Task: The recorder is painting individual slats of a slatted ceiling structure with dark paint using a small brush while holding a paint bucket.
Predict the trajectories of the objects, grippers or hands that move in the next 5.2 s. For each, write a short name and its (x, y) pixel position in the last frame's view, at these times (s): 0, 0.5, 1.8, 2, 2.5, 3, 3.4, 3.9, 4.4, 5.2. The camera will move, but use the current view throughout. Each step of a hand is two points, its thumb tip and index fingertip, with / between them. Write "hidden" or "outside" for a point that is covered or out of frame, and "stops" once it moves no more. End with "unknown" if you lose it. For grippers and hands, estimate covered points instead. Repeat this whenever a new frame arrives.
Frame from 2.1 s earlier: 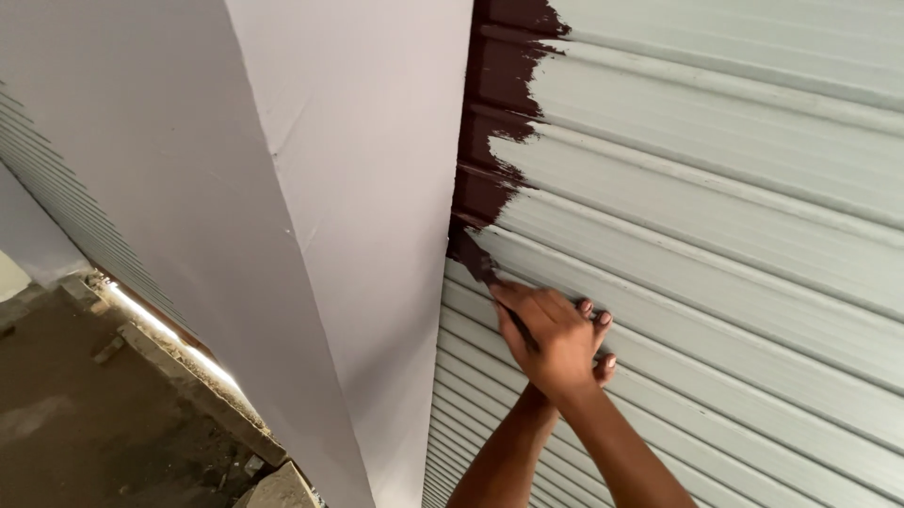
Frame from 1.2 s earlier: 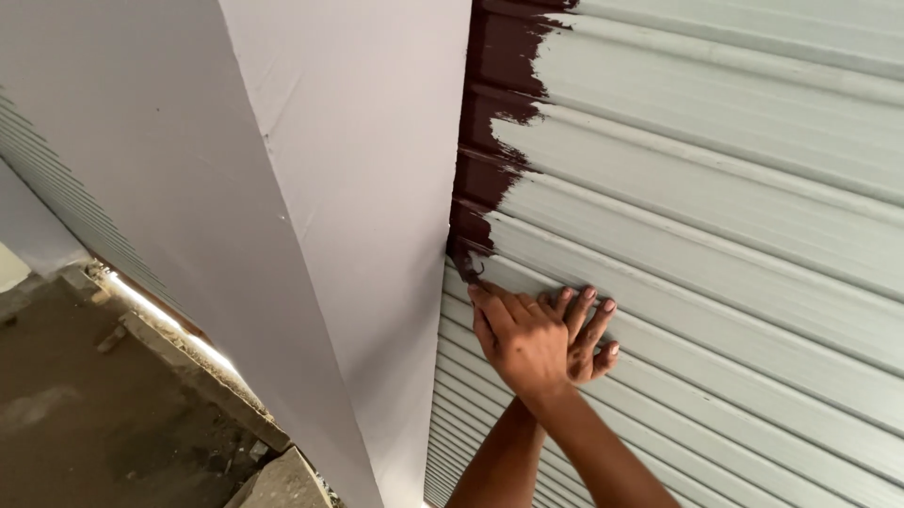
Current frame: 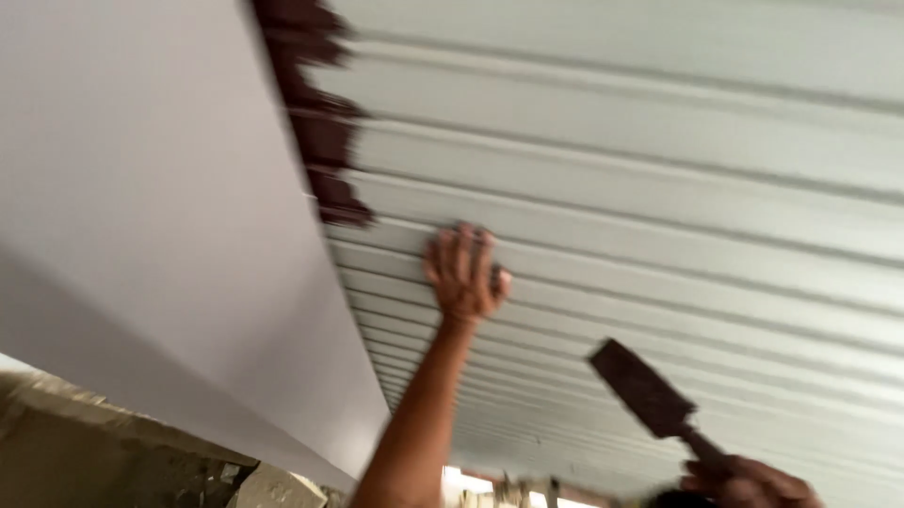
small paint brush: (678, 423) outside (647, 443) (525, 361) (388, 328) (375, 324) (382, 338) (391, 357) (376, 345) (369, 345)
left hand: (503, 272)/(484, 233) (479, 276)/(467, 247) (537, 242)/(520, 204) (555, 204)/(577, 163) (525, 215)/(562, 178) (523, 216)/(561, 168) (530, 223)/(568, 168) (537, 223)/(584, 167) (531, 224)/(574, 164) (526, 228)/(571, 173)
right hand: (736, 465)/(720, 451) outside (654, 485)/(638, 464) (562, 384)/(552, 368) (373, 326)/(364, 313) (368, 341)/(367, 324) (345, 320)/(351, 309) (379, 344)/(378, 331) (361, 336)/(359, 324) (363, 346)/(364, 335)

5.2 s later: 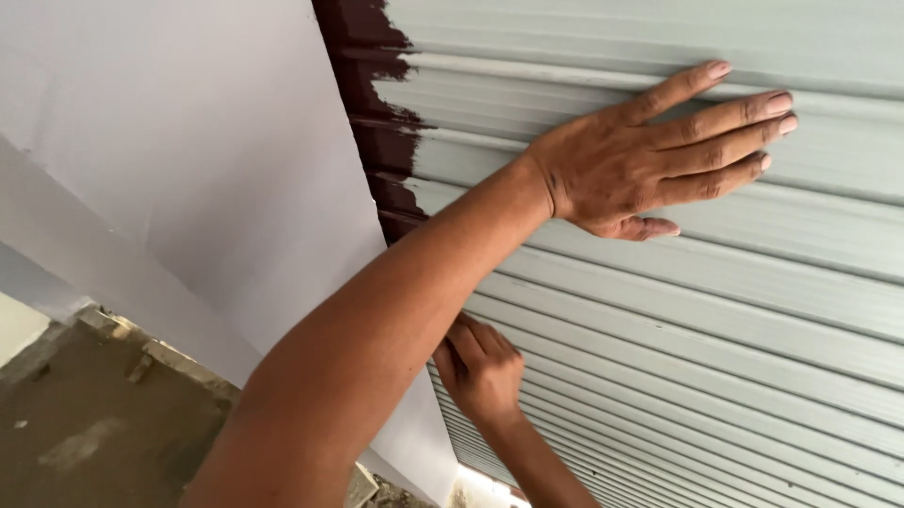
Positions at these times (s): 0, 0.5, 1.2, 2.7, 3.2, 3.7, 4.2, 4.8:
small paint brush: (449, 343) (616, 457) outside hidden (477, 258) (503, 283) (463, 242) (469, 241)
left hand: (659, 233)/(745, 162) (662, 235)/(744, 170) (714, 259)/(699, 199) (621, 345)/(617, 286) (617, 322)/(610, 285) (625, 327)/(615, 284) (624, 333)/(631, 294) (611, 335)/(606, 293)
right hand: (442, 343)/(446, 330) (431, 348)/(443, 352) outside unknown

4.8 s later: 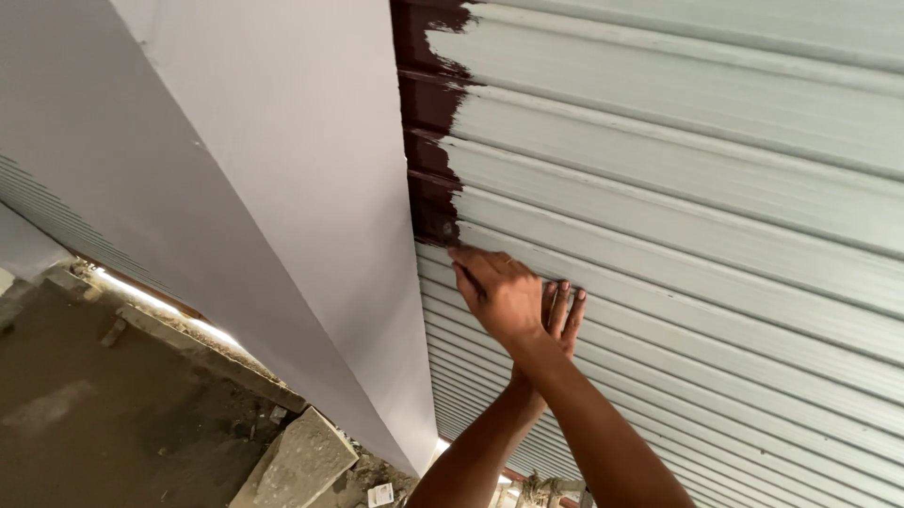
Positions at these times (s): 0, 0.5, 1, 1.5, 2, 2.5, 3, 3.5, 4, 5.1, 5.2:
small paint brush: (453, 251) (464, 242) (472, 241) (514, 258) (458, 186) (501, 197) (532, 186) outside outside hidden hidden
left hand: (567, 327)/(566, 292) (591, 340)/(586, 300) (588, 340)/(585, 300) (572, 307)/(581, 309) (563, 364)/(576, 308) (560, 363)/(573, 306) (560, 354)/(579, 300) (561, 365)/(569, 315) (580, 346)/(580, 303) (570, 330)/(592, 300) (568, 333)/(587, 298)
right hand: (459, 276)/(458, 259) (469, 257)/(468, 241) (482, 264)/(484, 251) (525, 288)/(535, 264) (493, 212)/(468, 207) (526, 230)/(508, 221) (550, 221)/(534, 207) outside outside (782, 492)/(767, 481) (782, 478)/(766, 467)

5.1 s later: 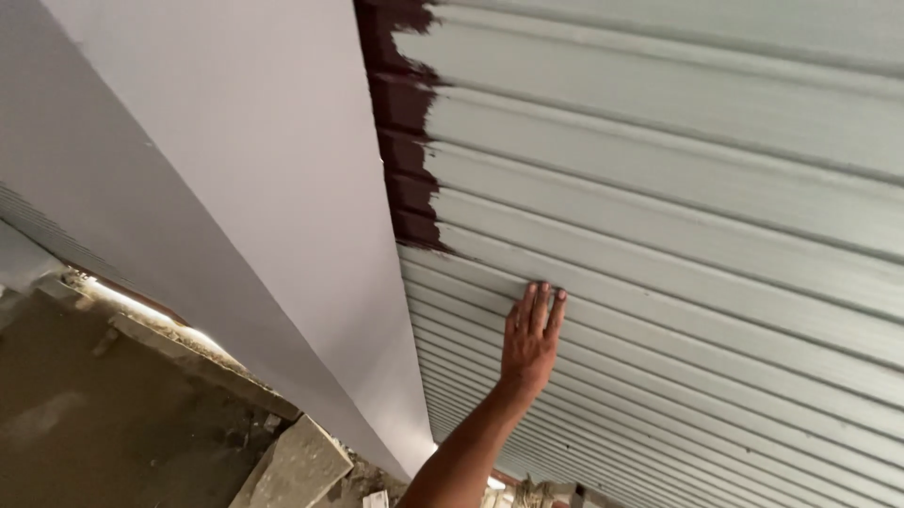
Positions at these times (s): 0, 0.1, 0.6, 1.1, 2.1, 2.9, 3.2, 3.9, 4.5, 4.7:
small paint brush: hidden hidden (546, 327) (411, 273) (400, 282) (424, 291) (406, 287) (438, 270) (432, 229) (459, 237)
left hand: (542, 323)/(561, 292) (541, 325)/(557, 290) (552, 321)/(558, 281) (573, 336)/(559, 290) (567, 328)/(551, 284) (570, 330)/(553, 287) (566, 332)/(550, 287) (555, 322)/(551, 290) (546, 330)/(547, 306) (543, 333)/(550, 303)
right hand: (757, 476)/(742, 466) (756, 462)/(741, 452) (568, 355)/(562, 333) (437, 296)/(417, 285) (425, 306)/(413, 294) (450, 326)/(441, 318) (430, 317)/(427, 309) (464, 316)/(447, 304) (469, 272)/(451, 263) (500, 277)/(469, 266)

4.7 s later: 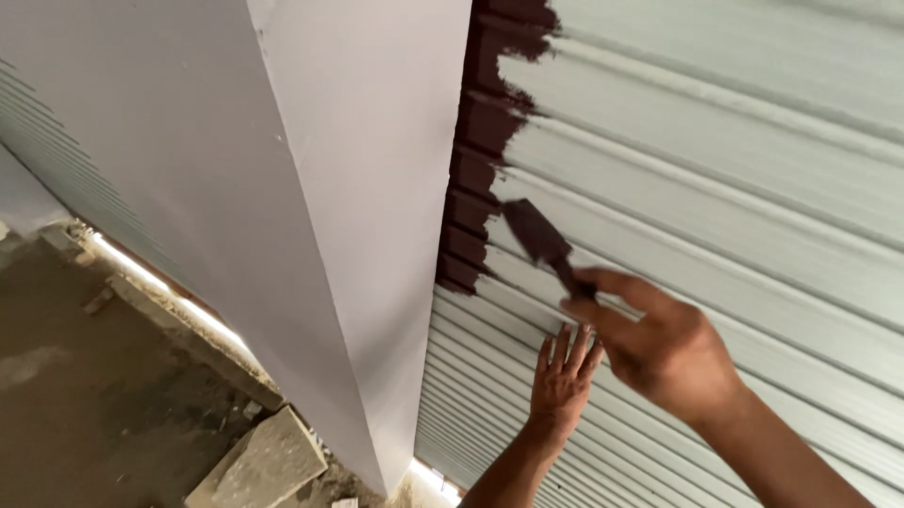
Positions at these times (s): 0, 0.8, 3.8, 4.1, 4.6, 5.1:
small paint brush: (562, 268) (657, 267) outside (542, 447) (473, 368) (484, 399)
left hand: (580, 370)/(595, 342) (572, 368)/(599, 337) (612, 369)/(655, 327) (586, 300)/(649, 334) (581, 301)/(634, 341) (597, 304)/(641, 345)
right hand: (597, 317)/(570, 301) (674, 306)/(687, 299) outside (552, 474)/(551, 453) (476, 388)/(474, 371) (491, 422)/(492, 405)

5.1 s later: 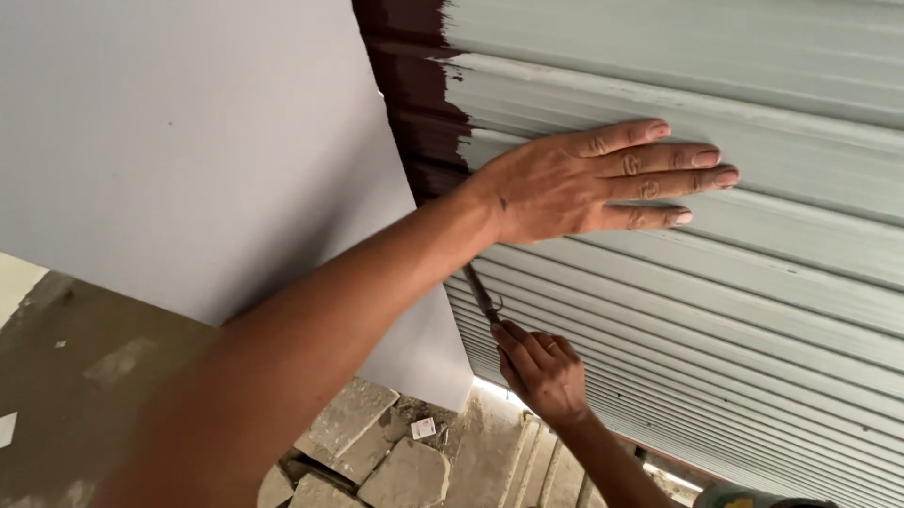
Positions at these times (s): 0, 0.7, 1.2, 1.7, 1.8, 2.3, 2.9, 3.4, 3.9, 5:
small paint brush: (493, 319) (511, 322) (481, 280) (502, 322) (491, 318) (504, 313) (470, 301) (646, 441) outside (661, 430)
left hand: (623, 166)/(695, 212) (629, 176)/(697, 220) (637, 193)/(692, 220) (644, 198)/(692, 225) (645, 199)/(692, 225) (641, 195)/(695, 222) (643, 210)/(698, 220) (644, 231)/(713, 243) (622, 212)/(655, 224) (647, 202)/(694, 231)
right hand: (505, 345)/(503, 325) (520, 347)/(521, 326) (483, 300)/(477, 278) (515, 354)/(514, 336) (505, 344)/(499, 324) (507, 342)/(507, 320) (477, 317)/(466, 296) (654, 476)/(666, 452) outside (689, 452)/(686, 445)

